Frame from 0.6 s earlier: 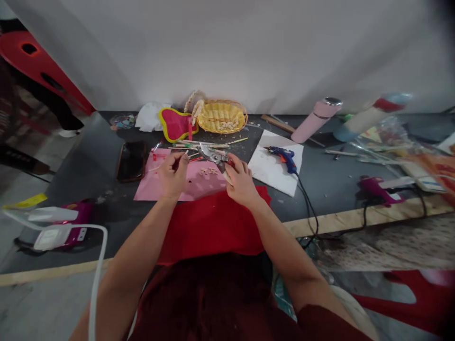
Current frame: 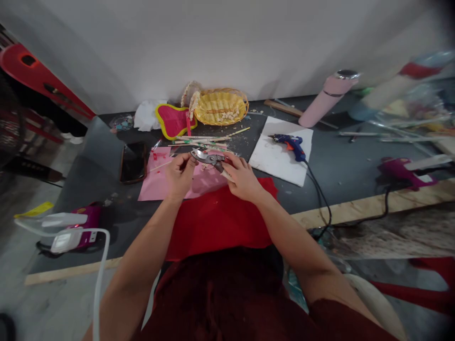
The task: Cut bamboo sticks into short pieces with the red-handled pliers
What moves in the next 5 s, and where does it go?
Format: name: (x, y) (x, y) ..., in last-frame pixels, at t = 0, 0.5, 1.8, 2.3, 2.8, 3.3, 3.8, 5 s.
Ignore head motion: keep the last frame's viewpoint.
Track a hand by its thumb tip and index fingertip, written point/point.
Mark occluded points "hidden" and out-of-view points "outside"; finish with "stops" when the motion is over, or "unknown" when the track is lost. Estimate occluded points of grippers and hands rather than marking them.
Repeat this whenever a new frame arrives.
red-handled pliers: (212, 159) (214, 162) (215, 164) (215, 161) (216, 163) (214, 162) (216, 164) (220, 164)
left hand: (195, 157)/(197, 160) (200, 161)/(201, 165) (202, 163)/(204, 168) (206, 163)/(206, 160) (205, 165)/(204, 168) (205, 162)/(205, 163) (207, 168)/(208, 165) (202, 165)/(205, 171)
right hand: (232, 180)/(219, 166) (227, 177)/(223, 157) stops

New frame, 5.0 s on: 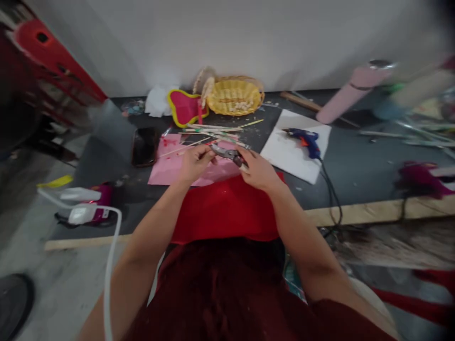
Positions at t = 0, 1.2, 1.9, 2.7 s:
red-handled pliers: (230, 154) (228, 156) (234, 159) (259, 145)
right hand: (241, 169)/(235, 148) (241, 169)/(233, 149) (240, 169)/(232, 156) (254, 157)/(265, 142)

